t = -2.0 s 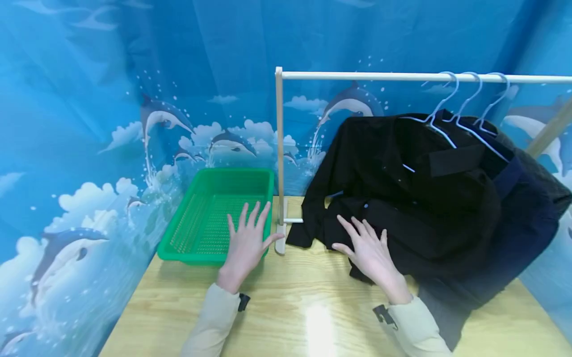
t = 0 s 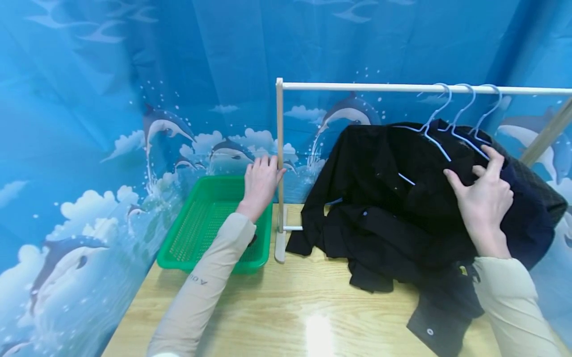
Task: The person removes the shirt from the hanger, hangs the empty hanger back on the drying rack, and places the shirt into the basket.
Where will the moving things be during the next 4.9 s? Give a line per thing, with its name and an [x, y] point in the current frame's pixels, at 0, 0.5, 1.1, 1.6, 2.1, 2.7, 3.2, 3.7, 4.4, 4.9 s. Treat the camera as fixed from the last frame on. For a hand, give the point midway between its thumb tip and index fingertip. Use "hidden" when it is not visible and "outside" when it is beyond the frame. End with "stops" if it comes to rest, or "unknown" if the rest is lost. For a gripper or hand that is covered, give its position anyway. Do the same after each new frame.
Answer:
black button-up shirt: [393, 198] [394, 198] [394, 192] [387, 195] [382, 206] [375, 216] [373, 223] [369, 226] [367, 230] [367, 233]
light blue wire hanger: [420, 145] [421, 145] [423, 135] [413, 143] [402, 162] [391, 177] [383, 187] [378, 192] [371, 201] [369, 206]
right hand: [463, 158] [458, 170] [465, 162] [458, 170] [446, 192] [430, 202] [422, 207] [417, 211] [411, 217] [411, 220]

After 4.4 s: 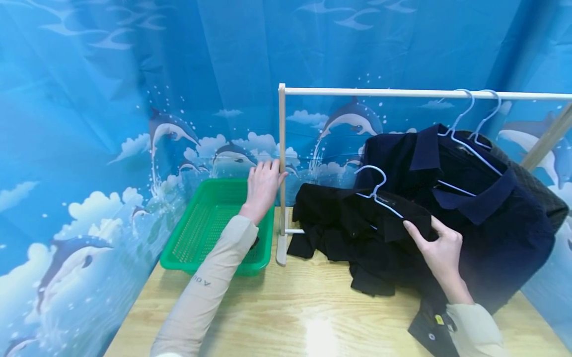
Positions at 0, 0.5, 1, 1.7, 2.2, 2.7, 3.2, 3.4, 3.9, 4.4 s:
black button-up shirt: [368, 233] [368, 235] [366, 237] [363, 239] [356, 235] [349, 235] [344, 237] [342, 241] [336, 246] [336, 243]
light blue wire hanger: [372, 204] [370, 209] [367, 211] [364, 211] [355, 199] [342, 200] [330, 205] [324, 209] [321, 216] [328, 211]
left hand: [283, 171] [282, 177] [306, 191] [304, 203] [292, 200] [279, 206] [266, 214] [262, 220] [260, 227] [261, 223]
right hand: [412, 220] [411, 223] [408, 225] [405, 222] [403, 215] [397, 214] [391, 220] [386, 225] [379, 227] [387, 219]

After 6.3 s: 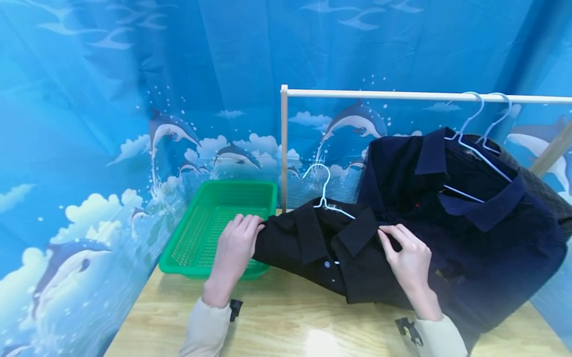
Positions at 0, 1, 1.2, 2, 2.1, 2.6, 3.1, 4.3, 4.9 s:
black button-up shirt: [337, 255] [337, 258] [336, 258] [339, 256] [341, 258] [341, 265] [343, 261] [342, 277] [342, 274]
light blue wire hanger: [323, 217] [314, 224] [313, 224] [301, 214] [305, 216] [316, 223] [307, 220] [328, 240] [343, 236]
left hand: [262, 225] [282, 221] [281, 220] [270, 215] [273, 216] [284, 221] [273, 217] [294, 228] [297, 228]
right hand: [379, 229] [367, 233] [368, 233] [399, 219] [402, 217] [378, 228] [408, 219] [357, 240] [373, 234]

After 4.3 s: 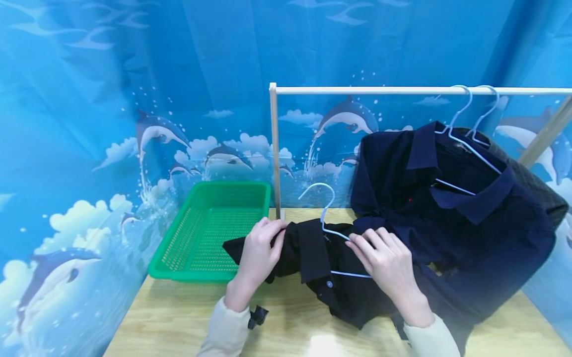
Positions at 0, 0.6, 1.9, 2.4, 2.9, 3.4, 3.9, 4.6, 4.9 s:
light blue wire hanger: [322, 239] [337, 234] [392, 210] [369, 212] [353, 189] [356, 143] [345, 145] [336, 143] [339, 145]
left hand: [287, 228] [290, 228] [260, 217] [269, 221] [271, 223] [273, 224] [274, 225] [280, 228] [286, 228]
right hand: [350, 238] [366, 231] [433, 218] [406, 217] [389, 190] [389, 149] [374, 151] [356, 185] [318, 218]

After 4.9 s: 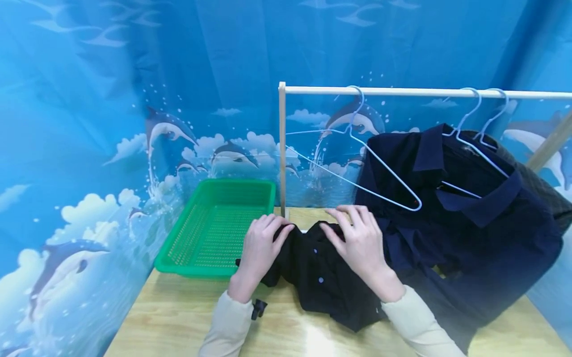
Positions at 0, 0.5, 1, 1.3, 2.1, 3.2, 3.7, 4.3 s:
black button-up shirt: [343, 276] [345, 276] [345, 274] [343, 275] [336, 276] [331, 275] [319, 269] [315, 270]
left hand: [292, 227] [307, 234] [327, 246] [337, 264] [324, 277] [325, 276] [307, 285] [325, 262]
right hand: [324, 217] [306, 245] [355, 231] [368, 260] [354, 282] [372, 288] [339, 258] [324, 252]

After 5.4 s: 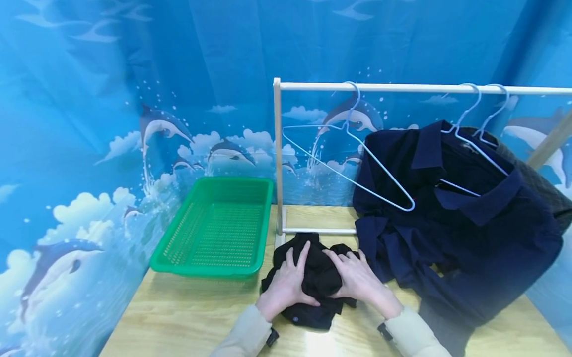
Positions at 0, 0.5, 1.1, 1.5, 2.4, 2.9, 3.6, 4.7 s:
black button-up shirt: [313, 279] [312, 278] [314, 283] [317, 268] [216, 211] [218, 239] [211, 244] [211, 244]
left hand: [313, 273] [308, 274] [312, 278] [314, 256] [216, 195] [209, 242] [225, 218] [272, 181]
right hand: [325, 274] [327, 275] [326, 277] [332, 256] [234, 197] [219, 245] [257, 228] [382, 189]

